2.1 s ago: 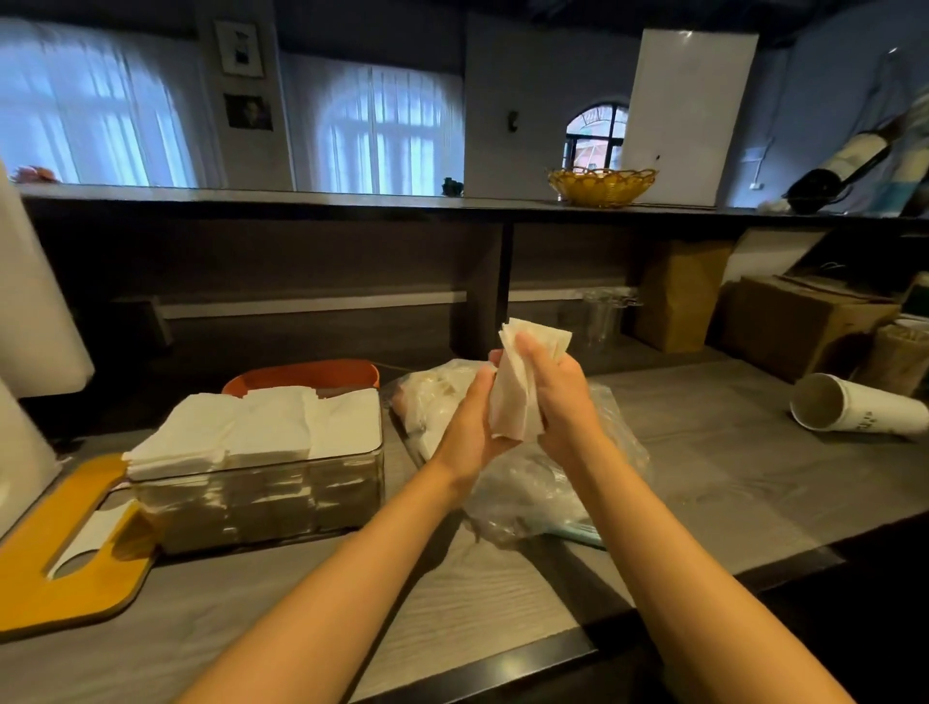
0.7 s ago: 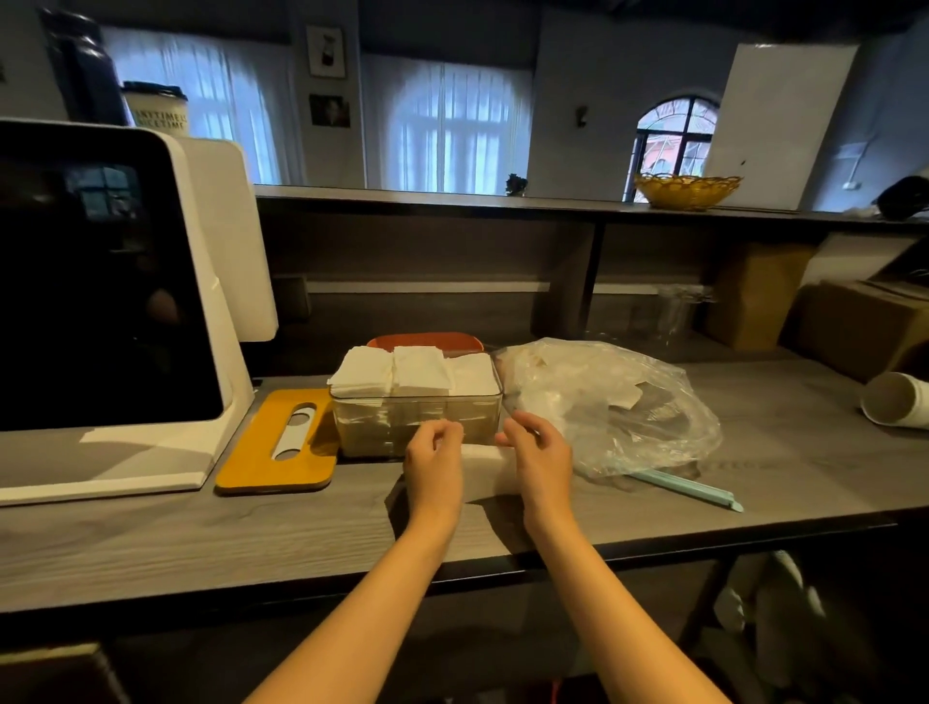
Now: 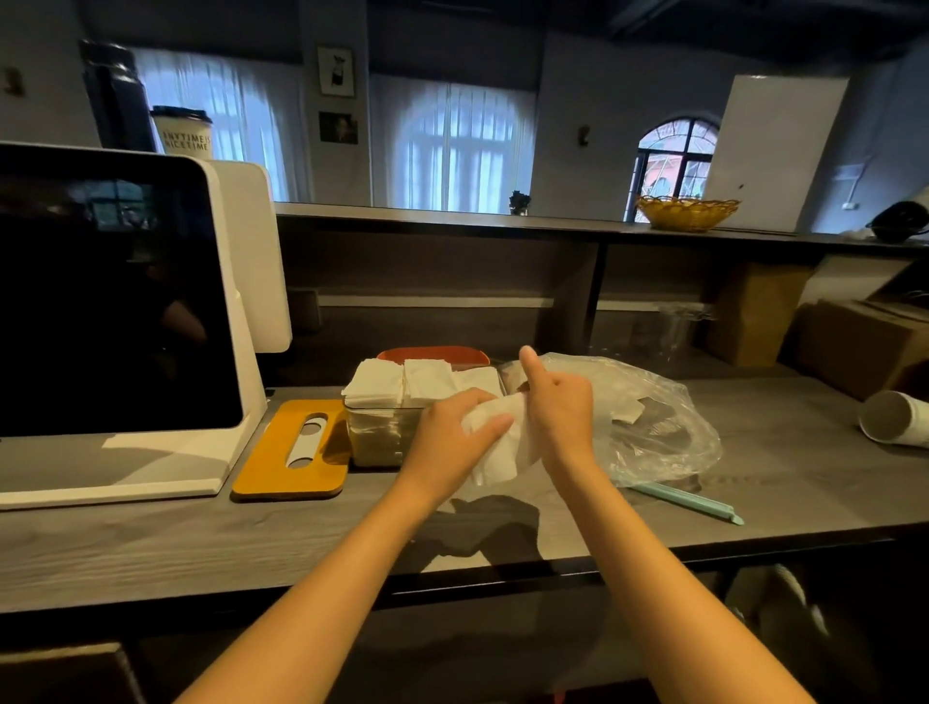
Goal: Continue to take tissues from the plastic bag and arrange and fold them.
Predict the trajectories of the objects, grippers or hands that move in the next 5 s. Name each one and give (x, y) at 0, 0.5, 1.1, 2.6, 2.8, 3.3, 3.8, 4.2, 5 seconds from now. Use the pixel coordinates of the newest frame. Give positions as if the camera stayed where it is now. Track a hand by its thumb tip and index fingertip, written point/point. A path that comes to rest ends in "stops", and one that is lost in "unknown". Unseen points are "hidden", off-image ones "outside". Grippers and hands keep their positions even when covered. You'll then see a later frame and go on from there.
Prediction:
small stack of white tissues: (502, 438) (483, 353) (473, 376) (486, 384) (486, 384) (486, 384) (486, 384) hidden hidden
yellow slotted lid: (298, 449) (298, 449) (298, 449) (298, 449) (314, 444) (289, 458) (319, 461) (402, 407) (438, 353)
left hand: (506, 409)/(507, 402) (458, 332)/(459, 335) (417, 392)/(430, 398) (326, 330)/(356, 331) (282, 410)/(305, 420) (234, 431)/(246, 440) (245, 450)/(254, 456) (305, 386)/(339, 388) (386, 314)/(373, 321)
right hand: (525, 351)/(518, 402) (496, 347)/(501, 339) (484, 362)/(494, 347) (423, 340)/(386, 357) (347, 423)/(319, 447) (308, 450)/(337, 459) (357, 461)/(385, 429) (498, 371)/(493, 373) (481, 344)/(492, 329)

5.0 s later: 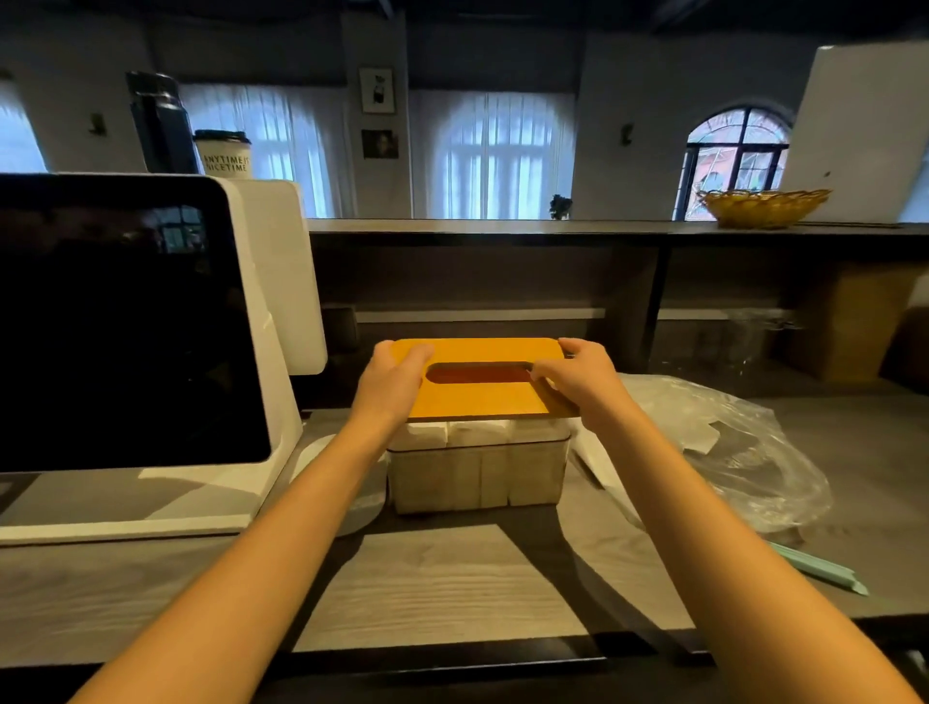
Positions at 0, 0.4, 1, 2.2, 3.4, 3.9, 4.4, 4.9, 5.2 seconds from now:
yellow slotted lid: (480, 377) (476, 405) (470, 414) (481, 457) (402, 446) (425, 426) stops
clear tissue box: (479, 466) (479, 466) (479, 466) (477, 523) (413, 524) (420, 508) stops
orange oval container: (480, 373) (480, 373) (480, 373) (480, 373) (480, 373) (480, 373) (480, 359) (552, 300) (618, 424)
left hand: (422, 337)/(409, 344) (428, 366)/(409, 390) (439, 392)/(410, 371) (395, 433)/(379, 434) (347, 391)/(364, 388) (444, 320)/(429, 338) (442, 293)/(431, 314) (454, 235)/(492, 277) (489, 362)/(541, 388)
right hand: (529, 368)/(541, 349) (521, 406)/(534, 396) (500, 397)/(505, 376) (526, 433)/(535, 439) (504, 420)/(483, 435) (530, 351)/(531, 374) (539, 343)/(520, 355) (642, 268)/(615, 272) (722, 372)/(682, 366)

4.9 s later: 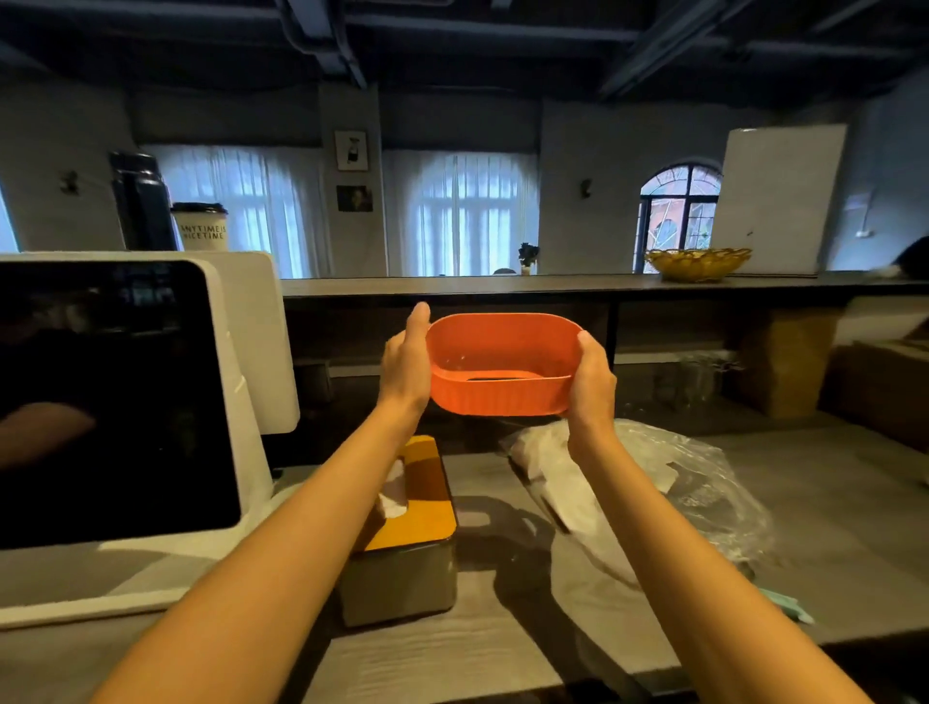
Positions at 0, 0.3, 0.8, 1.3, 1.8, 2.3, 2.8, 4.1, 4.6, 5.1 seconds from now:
orange oval container: (504, 364) (565, 478) (533, 635) (445, 627) (436, 532) (440, 520) stops
clear plastic bag of tissues: (656, 494) (656, 494) (656, 494) (656, 494) (656, 494) (656, 494) (656, 494) (611, 477) (616, 498) (620, 502)
left hand: (417, 304)/(454, 339) (451, 421)/(501, 443) (414, 585)/(437, 557) (330, 588)/(372, 560) (348, 490)/(392, 491) (371, 469)/(368, 448) (603, 453)/(619, 454) (571, 426)/(564, 444) (580, 418)/(585, 424) (583, 434)/(594, 446)
right hand: (586, 329)/(565, 330) (660, 421)/(627, 417) (626, 551)/(586, 555) (549, 549)/(517, 560) (517, 482)/(489, 494) (546, 477)/(526, 479) (678, 452)/(660, 464) (645, 405)/(629, 446) (619, 408)/(614, 437) (614, 415)/(603, 431)

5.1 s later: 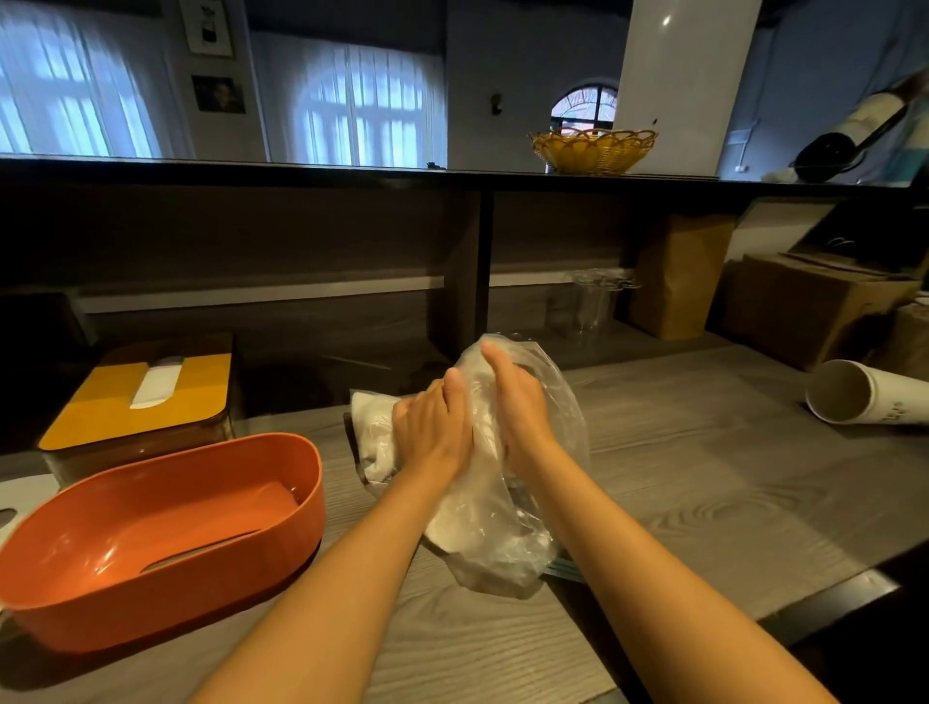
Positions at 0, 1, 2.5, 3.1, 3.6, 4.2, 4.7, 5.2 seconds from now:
clear plastic bag of tissues: (485, 462) (474, 449) (506, 395) stops
large bunch of white tissues: hidden (522, 388) (421, 417) (422, 386) (449, 390) (469, 390) (450, 401) (464, 400)
left hand: (439, 375)/(459, 389) (425, 371)/(425, 366) (424, 405)/(427, 401) (412, 371)/(381, 381) (428, 404)/(444, 390) (409, 414)/(414, 406) (372, 394)/(418, 390) (426, 415)/(440, 398)
right hand: (478, 347)/(466, 369) (515, 342)/(524, 354) (442, 362)/(440, 373) (437, 369)/(421, 379) (442, 384)/(465, 377) (500, 340)/(524, 336) (481, 358)/(464, 354) (510, 349)/(529, 354)

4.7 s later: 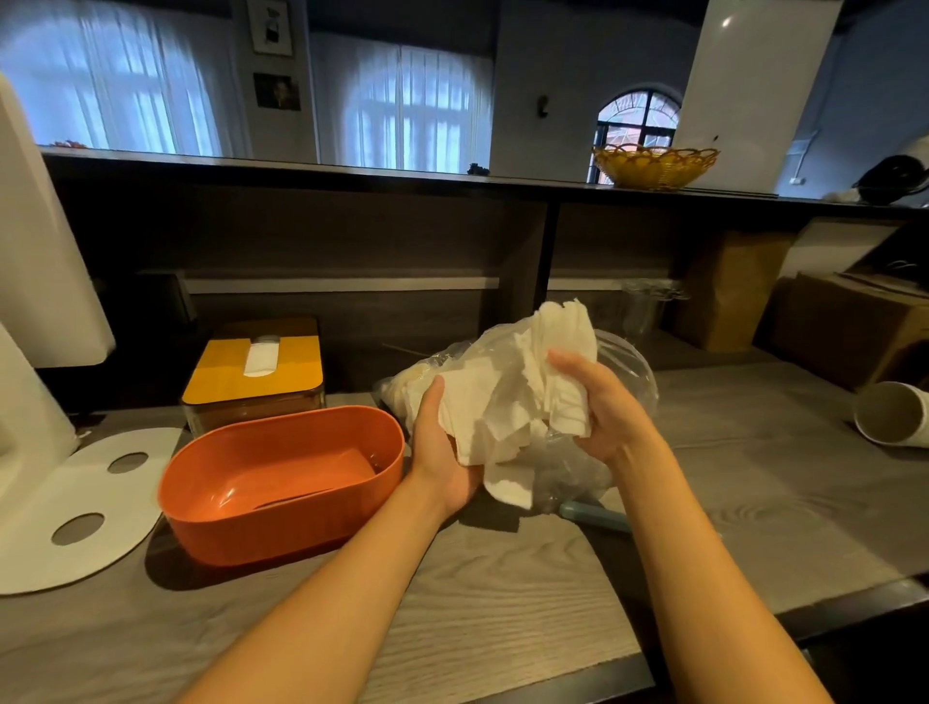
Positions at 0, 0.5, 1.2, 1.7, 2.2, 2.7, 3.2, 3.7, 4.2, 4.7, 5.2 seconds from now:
large bunch of white tissues: (515, 392) (526, 392) (485, 393) (483, 407) (477, 415) (484, 417) (479, 414) (475, 405) (483, 398) (489, 402) (485, 413)
left hand: (445, 380)/(482, 381) (496, 402)/(505, 389) (473, 377)/(464, 370) (486, 391)/(463, 394) (462, 384)/(442, 398) (422, 374)/(443, 390) (425, 377)/(449, 385) (448, 389)/(448, 392) (461, 380)/(446, 385) (471, 388)/(475, 387) (482, 401)/(483, 395)
right hand: (549, 354)/(532, 350) (571, 349)/(586, 355) (525, 352)/(507, 357) (522, 348)/(492, 359) (487, 398)/(484, 391) (591, 325)/(587, 317) (478, 344)/(468, 330) (538, 341)/(533, 334) (488, 369)/(491, 368) (519, 357)/(502, 369) (588, 326)/(572, 345)

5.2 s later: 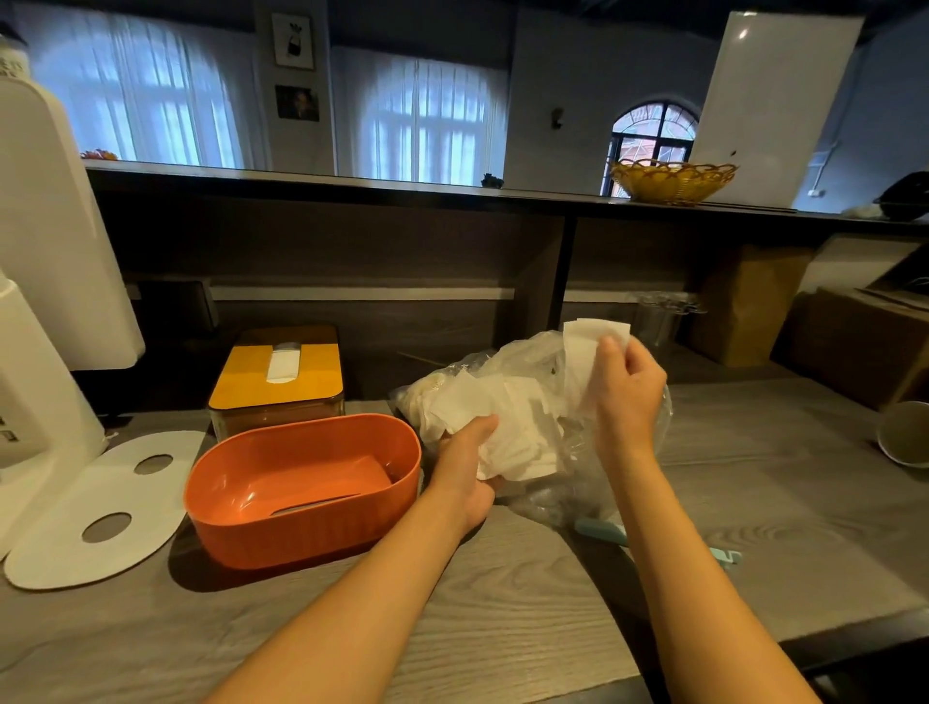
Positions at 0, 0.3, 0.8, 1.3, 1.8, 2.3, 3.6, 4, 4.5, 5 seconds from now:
large bunch of white tissues: (501, 424) (498, 420) (497, 424) (497, 424) (497, 419) (503, 416) (507, 412) (525, 407) (517, 422) (534, 411)
left hand: (499, 412)/(499, 407) (457, 393)/(497, 392) (492, 406)/(502, 402) (462, 393)/(501, 394) (446, 393)/(484, 390) (461, 394)/(497, 392) (444, 390)/(489, 390) (493, 411)/(457, 391) (464, 387)/(475, 394) (476, 398)/(462, 397)
right hand: (606, 340)/(590, 359) (514, 370)/(495, 373) (514, 382)/(518, 362) (502, 390)/(499, 387) (517, 388)/(514, 386) (517, 394)/(515, 385) (521, 390)/(518, 362) (565, 388)/(557, 378) (534, 403)/(531, 393) (573, 371)/(569, 358)

